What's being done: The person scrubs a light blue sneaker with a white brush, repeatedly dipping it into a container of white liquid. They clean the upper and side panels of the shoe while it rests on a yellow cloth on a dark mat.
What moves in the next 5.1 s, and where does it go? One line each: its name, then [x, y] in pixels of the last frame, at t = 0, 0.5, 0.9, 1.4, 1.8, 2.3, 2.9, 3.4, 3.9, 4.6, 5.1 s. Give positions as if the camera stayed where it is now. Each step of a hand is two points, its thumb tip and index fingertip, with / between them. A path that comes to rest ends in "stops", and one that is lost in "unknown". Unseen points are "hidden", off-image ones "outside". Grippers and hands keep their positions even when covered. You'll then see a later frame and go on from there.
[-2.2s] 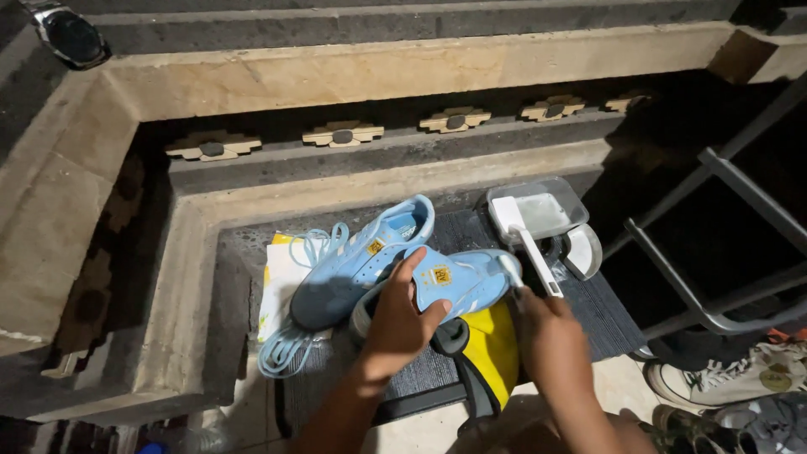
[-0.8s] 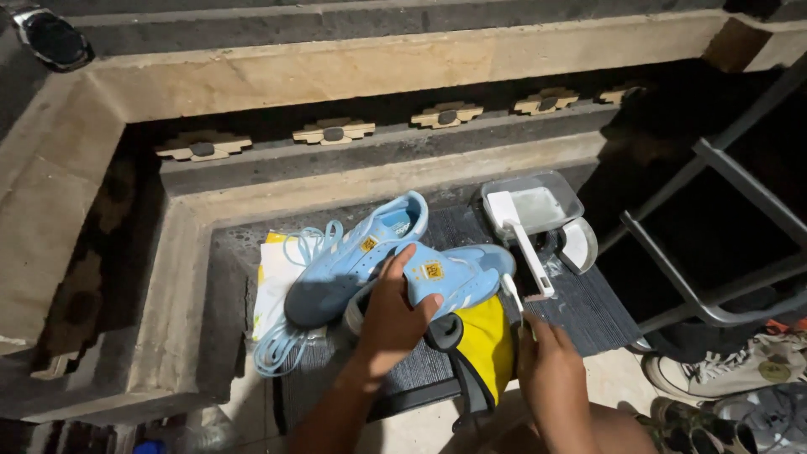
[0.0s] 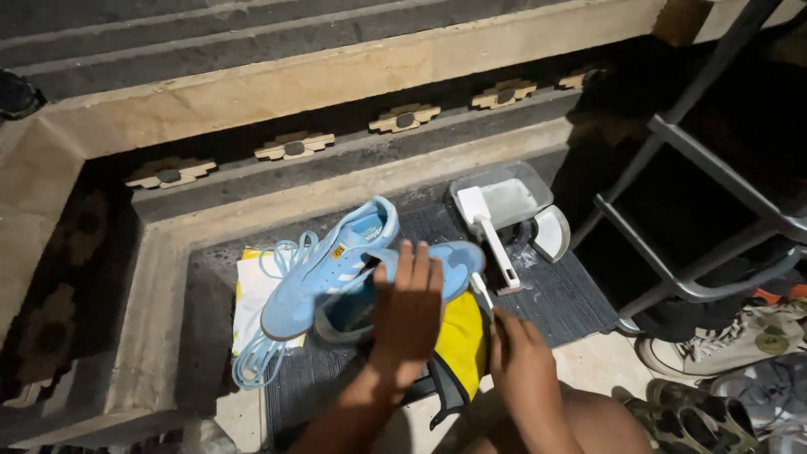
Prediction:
light blue sneaker: [401, 290] [395, 277] [396, 283] [391, 282] [391, 282] [399, 285] [386, 289] stops
white and green toothbrush: [488, 304] [479, 272] [482, 284] [517, 204] [511, 196] [502, 221] [469, 273] [467, 281] [459, 300] [454, 308] [455, 296]
left hand: [436, 290]/[437, 256] [434, 283]/[417, 239] [429, 285]/[423, 246] [474, 242]/[472, 228] [467, 230]/[460, 214] [433, 281]/[419, 260] [423, 293]/[402, 267] stops
right hand: [494, 332]/[494, 310] [484, 301]/[482, 276] [491, 319]/[489, 293] [530, 215]/[531, 211] [525, 202]/[525, 201] [520, 241]/[507, 227] [487, 312]/[476, 277] [468, 307]/[470, 292] [453, 323]/[459, 313] [448, 316]/[455, 308] [449, 306]/[455, 297]

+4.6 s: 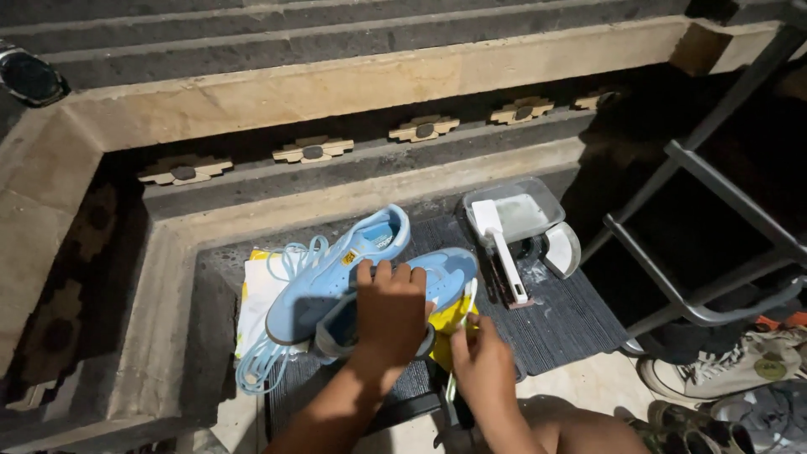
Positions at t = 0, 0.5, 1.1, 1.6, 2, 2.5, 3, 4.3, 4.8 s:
white and green toothbrush: [465, 322] [467, 309] [471, 280] [464, 272] [477, 287] [474, 293] [474, 281] [488, 306] [473, 302]
right hand: [459, 330]/[466, 322] [461, 320]/[466, 311] [464, 292]/[469, 283] [456, 289]/[457, 279] [470, 307]/[471, 295] [469, 307]/[475, 291] [469, 291]/[472, 274] [483, 318]/[487, 296] [470, 319]/[469, 293]

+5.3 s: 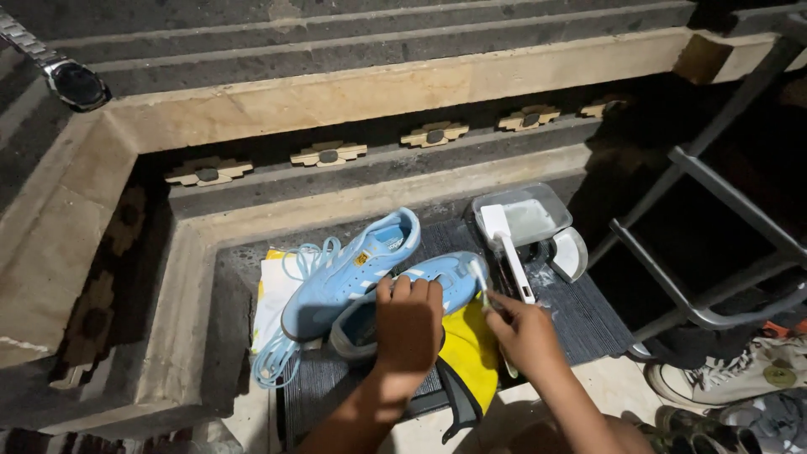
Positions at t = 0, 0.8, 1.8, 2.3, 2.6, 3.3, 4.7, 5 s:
light blue sneaker: [410, 304] [408, 304] [402, 297] [402, 297] [428, 291] [412, 297] [417, 300] [411, 303]
white and green toothbrush: [488, 303] [485, 299] [528, 231] [530, 227] [533, 233] [483, 285] [493, 284] [488, 291]
left hand: [435, 294]/[436, 289] [439, 292]/[435, 289] [492, 247]/[500, 242] [491, 244]/[486, 242] [465, 282]/[425, 273] [426, 297]/[417, 285] [436, 304]/[428, 296] [439, 321]/[419, 280]
right hand: [490, 320]/[488, 299] [478, 311]/[485, 293] [527, 228]/[526, 225] [525, 234]/[526, 230] [533, 239]/[533, 230] [480, 301]/[480, 290] [494, 299]/[495, 287] [489, 303]/[490, 291]

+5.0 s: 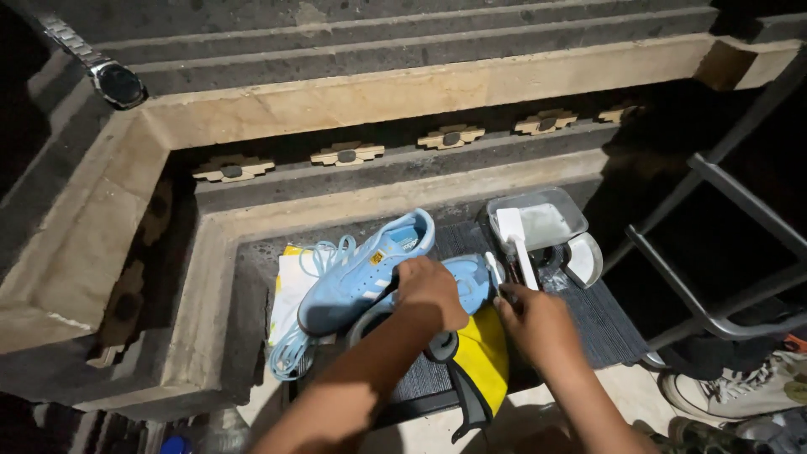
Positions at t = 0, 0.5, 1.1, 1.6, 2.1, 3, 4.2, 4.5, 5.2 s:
white and green toothbrush: [501, 290] [499, 281] [472, 294] [474, 295] [481, 281] [478, 283] [451, 296] [481, 291] [468, 289]
left hand: [452, 318]/[433, 277] [454, 319]/[429, 262] [453, 305]/[426, 265] [455, 301]/[425, 265] [465, 313]/[423, 260] [450, 317]/[412, 264] [446, 314]/[410, 266] [463, 320]/[415, 261] [461, 321]/[415, 265]
right hand: [502, 302]/[503, 291] [496, 302]/[501, 283] [471, 316]/[471, 300] [473, 314]/[474, 297] [480, 303]/[481, 285] [483, 308]/[474, 296] [461, 315]/[453, 302] [483, 315]/[479, 295] [468, 304]/[468, 287]

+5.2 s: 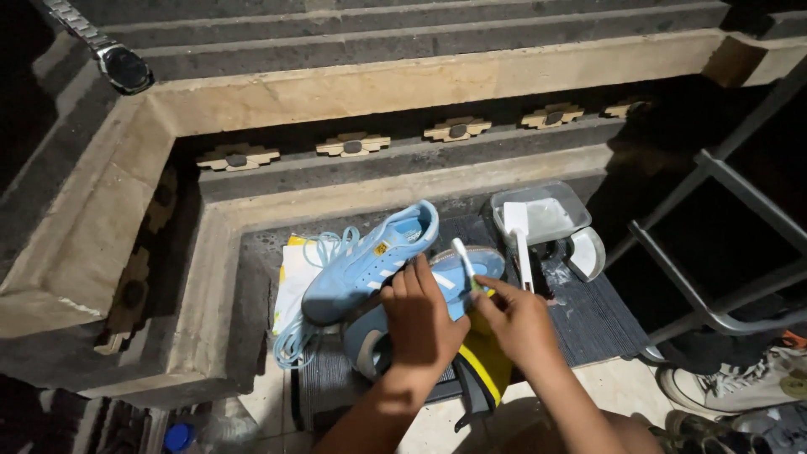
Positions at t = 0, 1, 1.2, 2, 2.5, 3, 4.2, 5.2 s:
light blue sneaker: [424, 303] [424, 286] [426, 285] [429, 286] [429, 286] [429, 286] [407, 287] [399, 300]
white and green toothbrush: [474, 280] [510, 310] [532, 301] [552, 234] [547, 229] [534, 232] stops
yellow and gray cloth: [483, 359] [483, 359] [483, 359] [483, 359] [483, 359] [483, 359] [470, 349] [482, 343]
left hand: [467, 312]/[422, 255] [451, 298]/[433, 295] [451, 286]/[446, 280] [551, 284]/[542, 271] [533, 288]/[524, 279] [445, 308]/[454, 300] [414, 319]/[411, 288] [430, 335]/[430, 329]
right hand: [474, 295]/[474, 278] [507, 335]/[510, 307] [532, 325]/[530, 303] [550, 245]/[551, 237] [549, 233]/[552, 229] [573, 245]/[579, 241] [496, 306]/[484, 304] [545, 289]/[537, 281]

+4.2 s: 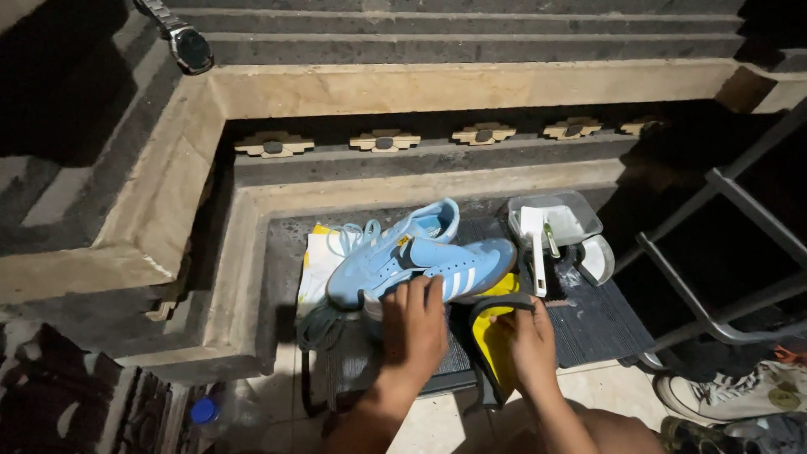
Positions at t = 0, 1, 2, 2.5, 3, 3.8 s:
light blue sneaker: [441, 275] [434, 286] [488, 267] stops
yellow and gray cloth: [496, 338] [515, 331] [546, 292] [541, 346] [492, 353] [483, 356]
left hand: [440, 309]/[440, 278] [454, 325]/[455, 319] [446, 291]/[443, 289] [458, 311]/[455, 270] [441, 316]/[451, 311] [437, 380]/[450, 363]
right hand: [518, 300]/[507, 299] [573, 284]/[565, 276] [625, 255]/[615, 244] [596, 238]/[584, 235] [543, 309]/[549, 292] [512, 347]/[514, 335]

